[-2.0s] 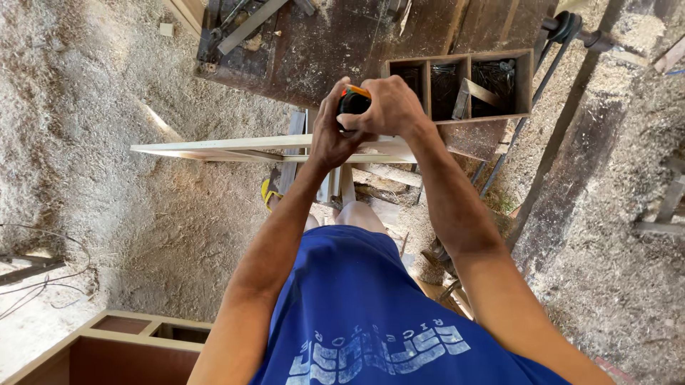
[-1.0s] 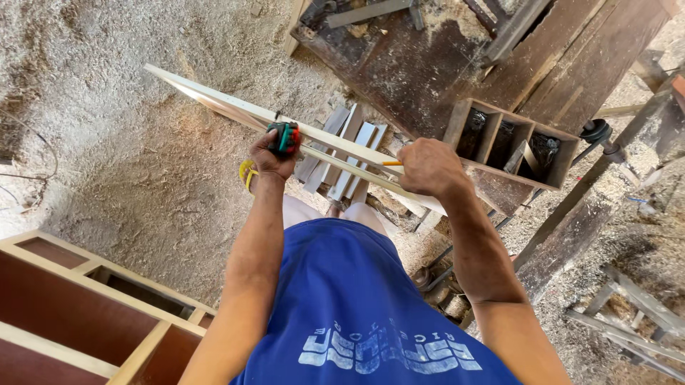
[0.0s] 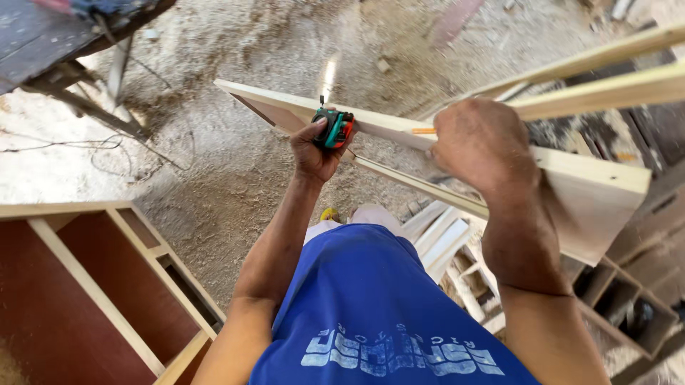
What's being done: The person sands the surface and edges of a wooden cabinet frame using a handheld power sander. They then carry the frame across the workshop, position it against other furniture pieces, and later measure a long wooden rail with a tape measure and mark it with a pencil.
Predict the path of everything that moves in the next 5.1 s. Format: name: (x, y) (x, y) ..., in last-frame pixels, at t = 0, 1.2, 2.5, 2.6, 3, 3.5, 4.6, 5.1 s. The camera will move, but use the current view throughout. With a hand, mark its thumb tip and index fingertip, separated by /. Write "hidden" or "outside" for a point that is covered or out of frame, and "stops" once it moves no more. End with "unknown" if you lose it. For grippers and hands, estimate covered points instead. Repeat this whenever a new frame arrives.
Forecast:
long wooden door frame with reddish panel: (380, 144) outside outside outside outside outside outside outside
teal, black and orange tape measure: (334, 128) outside outside outside outside outside (99, 11) (79, 4)
orange pencil: (426, 130) outside outside outside outside outside outside outside
red handheld disc sander: (91, 9) (91, 9) (91, 9) (91, 9) (91, 9) (91, 9) (41, 11) (38, 12)
left hand: (323, 121)/(333, 107) outside outside outside outside outside outside/(71, 50) outside/(53, 6)
right hand: (442, 148)/(462, 141) outside outside outside outside outside outside outside

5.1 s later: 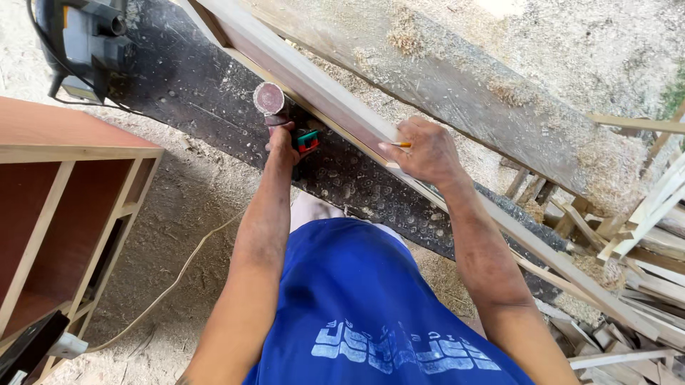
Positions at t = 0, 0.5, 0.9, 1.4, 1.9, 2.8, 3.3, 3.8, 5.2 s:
long wooden door frame with reddish panel: (396, 155) (351, 128) (342, 125) (355, 139) (401, 175) (442, 197) stops
teal, black and orange tape measure: (306, 141) (242, 125) (191, 96) (251, 119) (349, 197) (452, 176) (457, 178) (462, 176) (468, 155)
orange pencil: (404, 144) (362, 118) (368, 109) (372, 129) (425, 175) (510, 168) (510, 162) (523, 161) (540, 165)
red handheld disc sander: (276, 120) (214, 101) (154, 78) (153, 86) stops
small dark metal hinge: hidden hidden hidden hidden hidden (511, 152) (507, 155) hidden (517, 168)
left hand: (296, 115)/(292, 116) (227, 103)/(203, 114) (168, 71)/(141, 91) (239, 87)/(239, 93) (368, 168)/(368, 172) (480, 155)/(483, 132) (481, 154)/(476, 151) (476, 139)/(472, 139) (476, 148)/(466, 131)
right hand: (383, 151)/(403, 145) (341, 125)/(359, 118) (340, 121)/(359, 112) (354, 138)/(365, 125) (404, 180)/(420, 177) (543, 149)/(515, 136) (545, 147)/(502, 138) (533, 141)/(494, 144) (505, 146)/(506, 147)

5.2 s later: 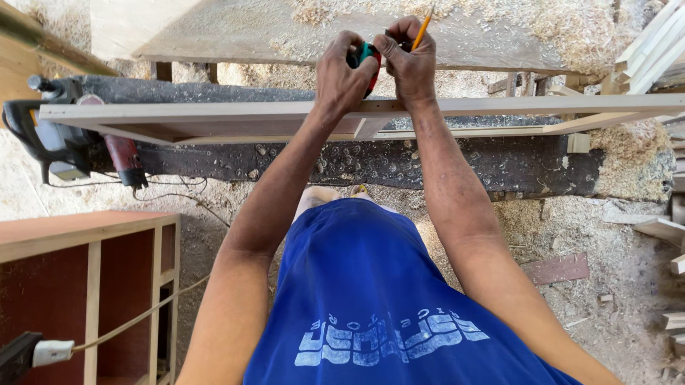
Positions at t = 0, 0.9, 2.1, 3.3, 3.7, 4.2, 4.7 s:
long wooden door frame with reddish panel: (369, 118) (369, 118) (369, 118) (362, 106) (357, 112) (329, 123) (333, 126)
teal, black and orange tape measure: (365, 64) (304, 69) (306, 86) (333, 143) (193, 129) (168, 122) (188, 112)
orange pencil: (422, 31) (417, 39) (397, 40) (376, 61) (355, 67) (273, 88) (277, 88)
small dark metal hinge: (405, 47) (408, 33) (397, 58) hidden hidden hidden hidden
left hand: (373, 56)/(360, 47) (274, 33)/(292, 45) (276, 55)/(294, 62) (305, 123)/(319, 126) (156, 125)/(179, 110) (128, 114)/(154, 105) (147, 104)/(177, 94)
right hand: (376, 30)/(386, 34) (427, 3)/(394, 24) (376, 52)/(374, 59) (346, 70)/(350, 66) (324, 76)/(330, 68) (252, 100)/(246, 88) (254, 100)/(250, 83)

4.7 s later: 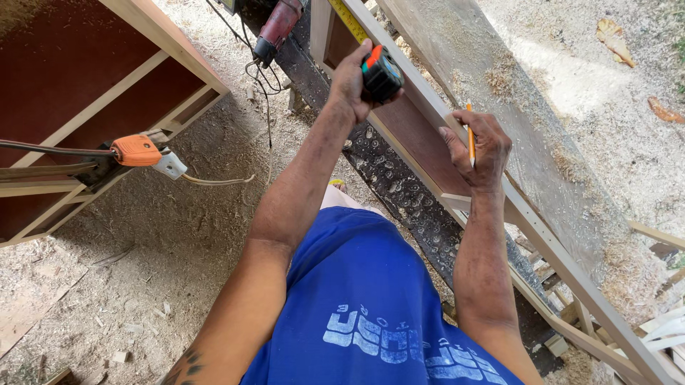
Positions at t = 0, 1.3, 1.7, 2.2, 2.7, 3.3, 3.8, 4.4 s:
teal, black and orange tape measure: (381, 75) (516, 259) (512, 264) stops
orange pencil: (471, 139) (569, 213) (560, 205) (552, 200) stops
small dark metal hinge: hidden (557, 227) (549, 219) (539, 214) stops
left hand: (367, 42)/(386, 53) (509, 227)/(520, 235) (509, 230)/(517, 239) (513, 233)/(513, 249) stops
right hand: (446, 128)/(456, 114) (538, 215)/(538, 211) (530, 208)/(530, 205) (521, 203)/(522, 202) stops

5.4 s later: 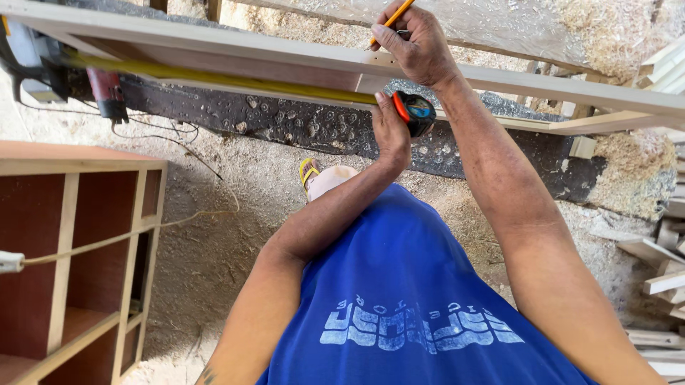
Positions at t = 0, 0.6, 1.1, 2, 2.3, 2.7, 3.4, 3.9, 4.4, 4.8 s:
teal, black and orange tape measure: (414, 112) (391, 140) (371, 135) (366, 131) stops
orange pencil: (394, 18) (393, 41) (397, 53) (404, 11) outside outside outside outside (425, 3) (393, 23)
small dark metal hinge: (402, 34) (391, 56) (394, 64) (416, 28) (416, 15) (415, 13) (397, 11) (396, 14) (385, 18) (365, 48)
left hand: (376, 93)/(394, 92) (363, 112)/(375, 122) (357, 107)/(348, 128) (350, 105)/(336, 104) (414, 39)/(406, 20) (404, 16)/(404, 9) (399, 24)/(386, 21) (401, 30)/(393, 25) (382, 12)/outside (362, 59)/(368, 38)
right hand: (373, 29)/(377, 29) (366, 50)/(367, 51) (368, 57)/(368, 54) outside/(398, 12) outside outside (391, 12)/(399, 7) (401, 5)/(397, 6) (386, 25)/(395, 1) (369, 53)/(380, 41)

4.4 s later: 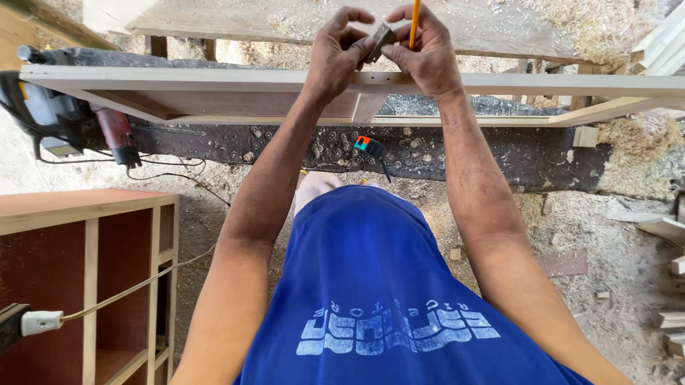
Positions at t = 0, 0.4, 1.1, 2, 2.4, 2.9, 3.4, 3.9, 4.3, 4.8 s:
orange pencil: (414, 24) (385, 44) (375, 82) (378, 90) (378, 91) (379, 88) (376, 83) (394, 63) (405, 61) (402, 60)
small dark metal hinge: (378, 42) (361, 71) (359, 84) (364, 90) (364, 91) (366, 89) stops
left hand: (374, 36)/(376, 18) (359, 82)/(363, 62) (358, 91)/(353, 86) (356, 97)/(351, 96) (355, 100)/(355, 95) (363, 96)/(359, 94) (360, 93)/(361, 87) (366, 97)/(364, 85) (358, 103)/(369, 88) (360, 98)/(375, 83)
right hand: (379, 49)/(386, 25) (366, 74)/(375, 63) (367, 96)/(379, 83) (370, 100)/(376, 89) (371, 102)/(376, 89) (372, 99)/(381, 88) (370, 96)/(381, 85) (391, 71)/(389, 75) (399, 61)/(391, 68) (379, 73)/(385, 70)

